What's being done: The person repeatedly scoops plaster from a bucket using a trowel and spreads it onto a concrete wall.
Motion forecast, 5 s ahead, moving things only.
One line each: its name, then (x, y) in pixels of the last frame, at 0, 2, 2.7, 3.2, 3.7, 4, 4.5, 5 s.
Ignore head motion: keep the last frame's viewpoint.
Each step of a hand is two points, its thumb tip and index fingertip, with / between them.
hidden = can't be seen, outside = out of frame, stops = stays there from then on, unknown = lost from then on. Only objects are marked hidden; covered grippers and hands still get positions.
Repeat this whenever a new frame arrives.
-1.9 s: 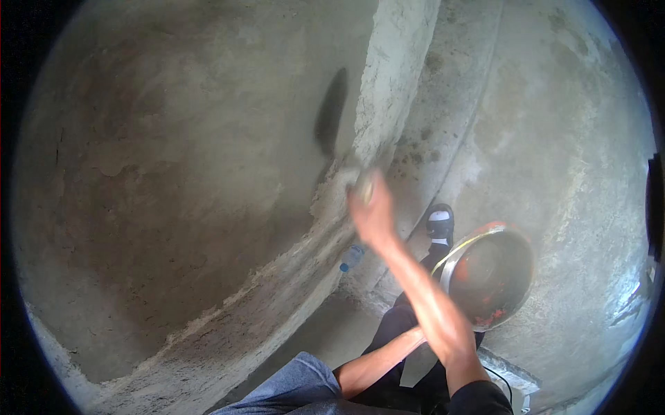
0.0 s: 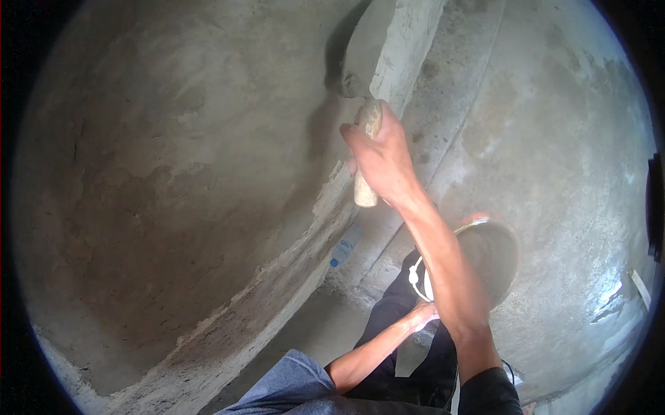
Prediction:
orange plaster-coated bucket: (480, 265) (466, 284) outside outside hidden outside hidden hidden
trowel with wooden handle: (362, 88) (328, 280) hidden hidden hidden hidden outside outside
left hand: (446, 303)/(451, 298) (439, 311)/(440, 311) (376, 411)/(356, 394) outside unknown
right hand: (348, 128)/(355, 122) (353, 313)/(355, 294) unknown

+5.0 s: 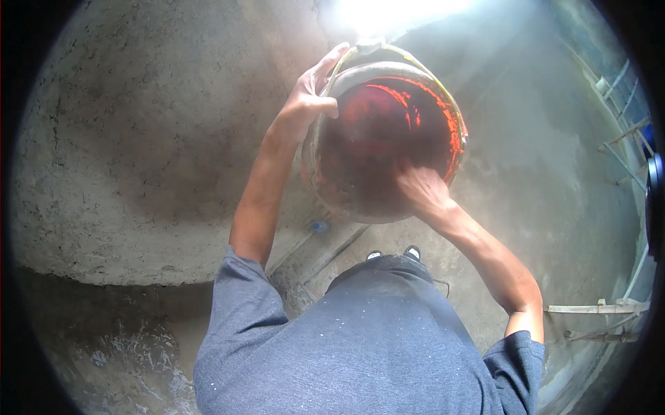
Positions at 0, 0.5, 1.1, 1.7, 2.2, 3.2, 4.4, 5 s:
orange plaster-coated bucket: (384, 142) (383, 143) (390, 139) (394, 131) (393, 132) (397, 142) (413, 153) (417, 174)
trowel with wooden handle: (395, 158) (394, 155) (403, 145) (422, 132) (423, 142) (428, 154) (423, 167) (423, 194)
left hand: (335, 109)/(348, 49) (338, 111)/(355, 47) (346, 105)/(367, 45) (362, 94)/(377, 45) (360, 94)/(374, 41) (367, 105)/(377, 50) (397, 117)/(409, 65) (411, 135)/(425, 84)
right hand: (405, 175)/(402, 161) (403, 170)/(395, 150) (412, 164)/(406, 146) (432, 144)/(431, 134) (435, 155)/(431, 146) (448, 165)/(447, 159) (448, 164)/(444, 157) (448, 198)/(442, 188)

